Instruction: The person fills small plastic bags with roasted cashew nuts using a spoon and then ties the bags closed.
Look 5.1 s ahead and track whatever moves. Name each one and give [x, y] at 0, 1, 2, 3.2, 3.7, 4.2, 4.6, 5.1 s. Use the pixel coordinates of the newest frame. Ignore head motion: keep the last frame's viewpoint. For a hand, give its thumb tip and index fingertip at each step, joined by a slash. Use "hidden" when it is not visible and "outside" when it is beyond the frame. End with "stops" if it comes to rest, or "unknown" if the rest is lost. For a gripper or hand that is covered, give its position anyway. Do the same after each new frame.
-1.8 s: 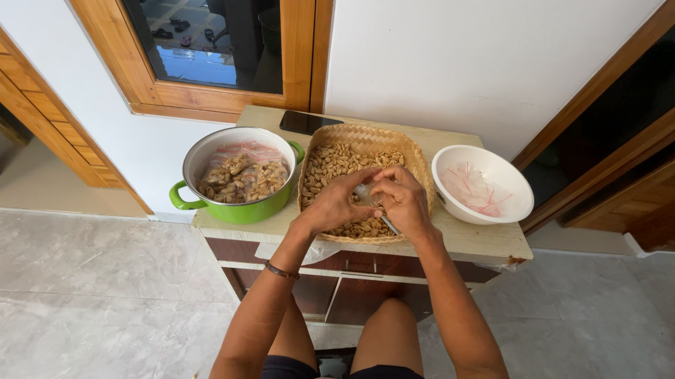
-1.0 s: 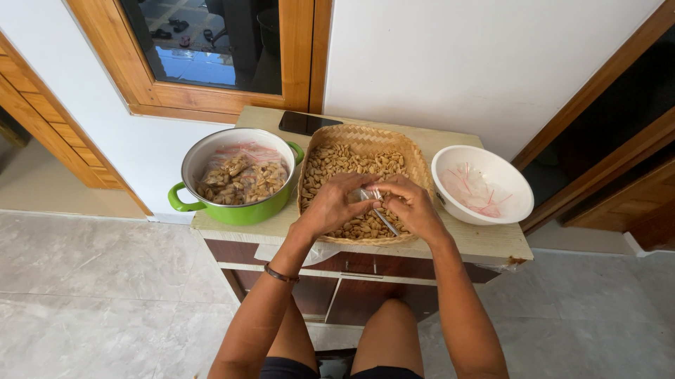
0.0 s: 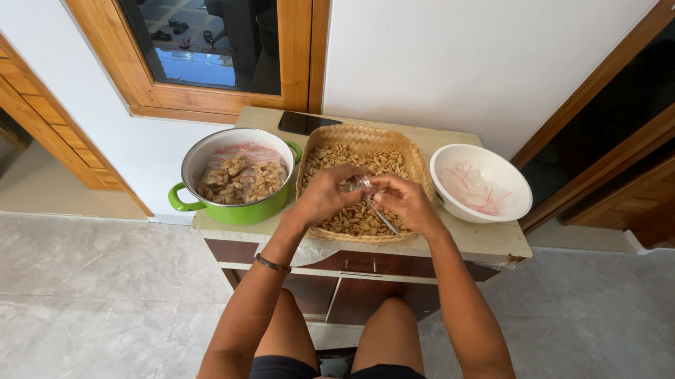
metal spoon: [379, 215] [382, 185] [414, 150] [389, 160] [373, 180] [398, 144] [391, 146] [362, 196]
small clear plastic bag: [360, 184] [336, 175] stops
left hand: [369, 196]/[369, 176] [352, 185]/[346, 154] [354, 189]/[348, 156] [352, 189]/[352, 155] [348, 181]/[342, 149] [346, 185]/[343, 152] stops
right hand: [377, 198]/[369, 184] [401, 163]/[399, 170] [434, 133]/[432, 136] [409, 133]/[404, 141] [389, 160]/[385, 165] [425, 121]/[418, 127] [415, 129]/[407, 133] [360, 200]/[371, 171]

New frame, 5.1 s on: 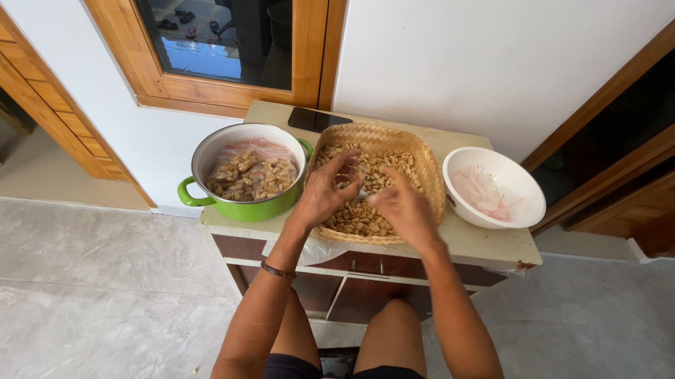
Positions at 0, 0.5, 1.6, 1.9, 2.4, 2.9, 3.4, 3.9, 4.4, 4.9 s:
small clear plastic bag: [350, 175] [363, 195] [366, 198] [368, 198] [263, 145] [266, 159] hidden hidden hidden hidden
small clear plastic bag: hidden hidden hidden hidden hidden hidden hidden hidden [463, 158] [383, 181]
left hand: [361, 184]/[356, 152] [362, 185]/[362, 176] [361, 187]/[363, 185] [363, 189]/[364, 185] [255, 136]/[254, 134] [263, 158]/[267, 137] [283, 182]/[270, 156] [286, 180]/[272, 155] [305, 130]/[308, 118] [372, 188]/[377, 156]
right hand: [371, 199]/[383, 169] [365, 197]/[361, 184] [358, 205]/[366, 174] [363, 203]/[372, 169] [374, 195]/[379, 173] [373, 193]/[376, 176] [407, 166]/[405, 159] [465, 175]/[471, 172] [467, 156]/[463, 155] [398, 175]/[398, 171]

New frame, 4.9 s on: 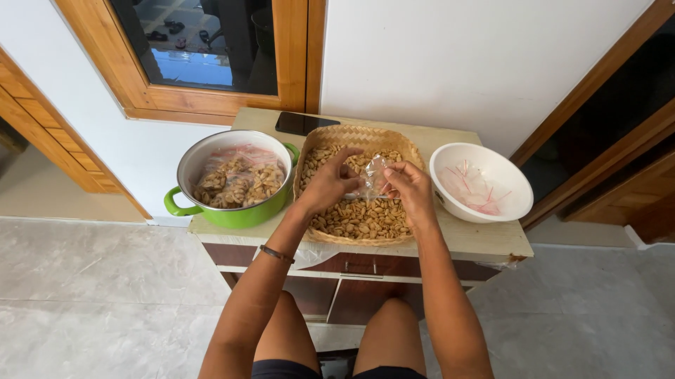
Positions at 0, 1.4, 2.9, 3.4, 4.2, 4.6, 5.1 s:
metal spoon: [371, 197] hidden hidden hidden hidden [371, 196] [392, 183]
small clear plastic bag: [371, 178] [364, 192] [366, 194] [365, 195] [364, 190] [340, 161] [340, 163]
left hand: [359, 185]/[363, 153] [362, 185]/[364, 194] [374, 205]/[381, 176] [376, 203]/[380, 175] [373, 203]/[376, 175] [354, 171]/[344, 138] [356, 173]/[345, 142]
right hand: [386, 171]/[386, 167] [362, 197]/[365, 188] [380, 202]/[368, 193] [370, 201]/[361, 197] [375, 205]/[367, 200] [396, 206]/[395, 198] [410, 189]/[406, 181]

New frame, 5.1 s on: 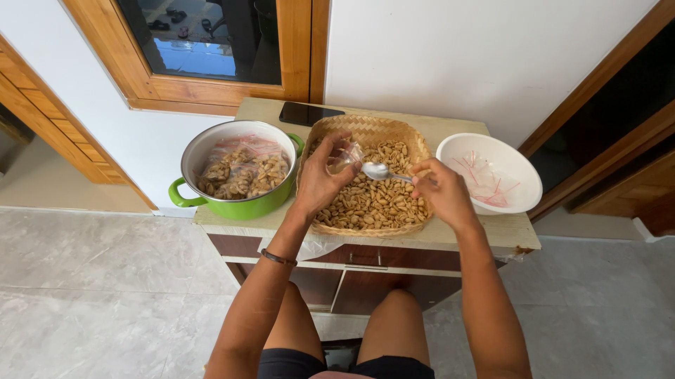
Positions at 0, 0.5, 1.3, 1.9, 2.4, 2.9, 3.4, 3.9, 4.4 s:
metal spoon: [397, 176] [426, 190] [363, 158] [399, 190] [378, 199] [415, 165] [401, 140] [412, 157] [377, 192]
small clear plastic bag: [344, 156] [345, 159] [335, 156] [341, 167] [343, 171] [346, 175] [351, 176] [335, 158] [327, 154]
left hand: [360, 166]/[350, 134] [361, 169]/[352, 138] [346, 165]/[336, 138] [355, 176]/[348, 147] [355, 179]/[349, 150] [360, 189]/[359, 154] [359, 192]/[360, 153] [346, 165]/[334, 130] [339, 163]/[325, 129]
right hand: [415, 182]/[412, 174] [473, 176]/[472, 176] [384, 174]/[369, 160] [427, 189]/[415, 185] [415, 192]/[404, 189] [464, 150]/[449, 150] [427, 98]/[416, 116] [461, 131]/[445, 140] [403, 170]/[389, 177]

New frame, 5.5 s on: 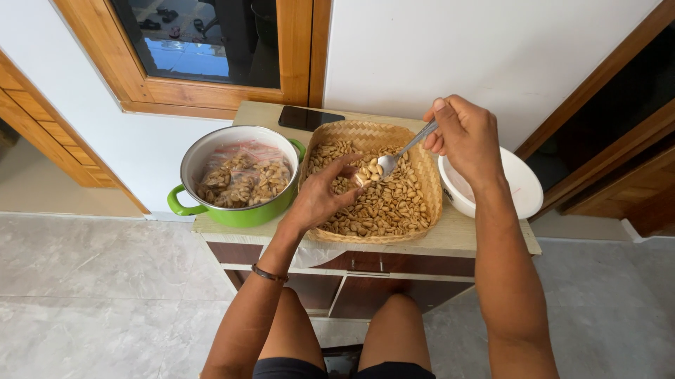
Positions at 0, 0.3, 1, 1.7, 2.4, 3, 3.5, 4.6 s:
metal spoon: [407, 146] [402, 154] [405, 187] [375, 196] stops
small clear plastic bag: [353, 181] [356, 183] [353, 185] [355, 191] [367, 200] [357, 200] stops
left hand: [363, 195]/[360, 156] [361, 198]/[363, 158] [362, 196]/[364, 161] [363, 198]/[365, 174] [356, 194]/[363, 186] [354, 192]/[358, 180] [350, 187]/[351, 180] [355, 184]/[355, 168]
right hand: [439, 103]/[425, 121] [435, 114]/[418, 132] [442, 175]/[428, 181] [359, 208]/[360, 183] [373, 206]/[373, 181] [369, 202]/[365, 190] [384, 192]/[385, 183] [374, 191]/[375, 188]

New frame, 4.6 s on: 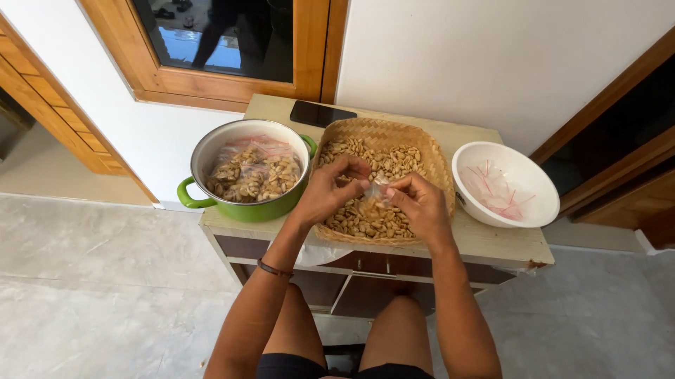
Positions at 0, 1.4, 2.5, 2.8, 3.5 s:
small clear plastic bag: [372, 199] [247, 152] hidden hidden hidden
left hand: [368, 183]/[368, 168] [235, 150]/[238, 139] [277, 170]/[260, 146] stops
right hand: [387, 192]/[388, 188] [380, 201]/[377, 194] [478, 159]/[476, 149] [487, 196]/[492, 179] [499, 172]/[484, 178]

